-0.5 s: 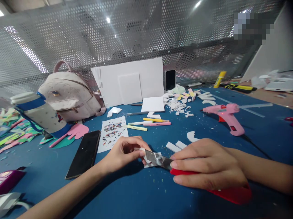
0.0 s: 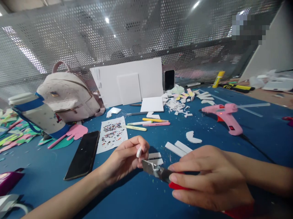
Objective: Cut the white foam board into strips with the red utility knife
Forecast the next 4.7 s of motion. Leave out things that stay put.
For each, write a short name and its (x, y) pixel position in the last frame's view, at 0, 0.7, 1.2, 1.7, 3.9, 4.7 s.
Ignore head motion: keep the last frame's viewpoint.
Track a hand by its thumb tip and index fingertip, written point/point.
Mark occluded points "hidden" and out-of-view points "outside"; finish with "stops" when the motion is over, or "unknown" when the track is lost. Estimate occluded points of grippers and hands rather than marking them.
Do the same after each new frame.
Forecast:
red utility knife: (188, 186) (180, 189) (180, 189) (180, 189) hidden (195, 173)
small tapered white foam piece: (139, 151) (148, 166) (148, 166) (148, 165) (149, 150) (157, 158)
left hand: (145, 148)/(143, 152) (155, 165)/(151, 166) (157, 163)/(150, 167) (157, 160)/(149, 167) (150, 147)/(147, 144) (161, 156)/(155, 151)
right hand: (184, 194)/(176, 196) (174, 205)/(162, 187) (184, 203)/(173, 205) (184, 204)/(174, 206) unknown

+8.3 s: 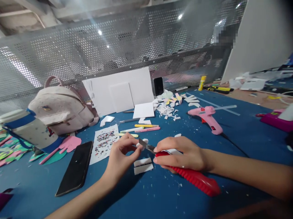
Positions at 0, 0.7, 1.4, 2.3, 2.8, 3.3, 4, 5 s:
red utility knife: (181, 170) (178, 172) (176, 172) (176, 175) (180, 159) (173, 157) (172, 156) (158, 153)
small tapered white foam piece: (142, 144) (139, 148) (139, 147) (138, 146) (138, 142) (148, 153) (143, 146) (110, 164)
left hand: (143, 145)/(144, 148) (141, 148)/(143, 151) (139, 146)/(142, 149) (139, 146)/(142, 149) (140, 141)/(141, 147) (153, 152)/(150, 161) (145, 145)/(143, 151) (115, 157)/(118, 156)
right hand: (164, 161)/(156, 160) (163, 164)/(154, 163) (162, 163)/(154, 162) (162, 165)/(154, 162) (162, 151)/(157, 149) (158, 145)/(152, 144) (158, 143)/(157, 147) (156, 147)/(153, 150)

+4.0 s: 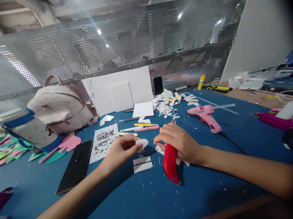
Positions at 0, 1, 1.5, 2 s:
red utility knife: (171, 155) (157, 152) (174, 161) (199, 188)
small tapered white foam piece: (142, 144) (110, 163) stops
left hand: (145, 143)/(142, 150) (114, 155)/(118, 155) (123, 151)/(122, 155) (150, 176)/(152, 183)
right hand: (157, 142)/(156, 145) (155, 146)/(153, 149) (166, 149)/(164, 155) (179, 173)/(185, 183)

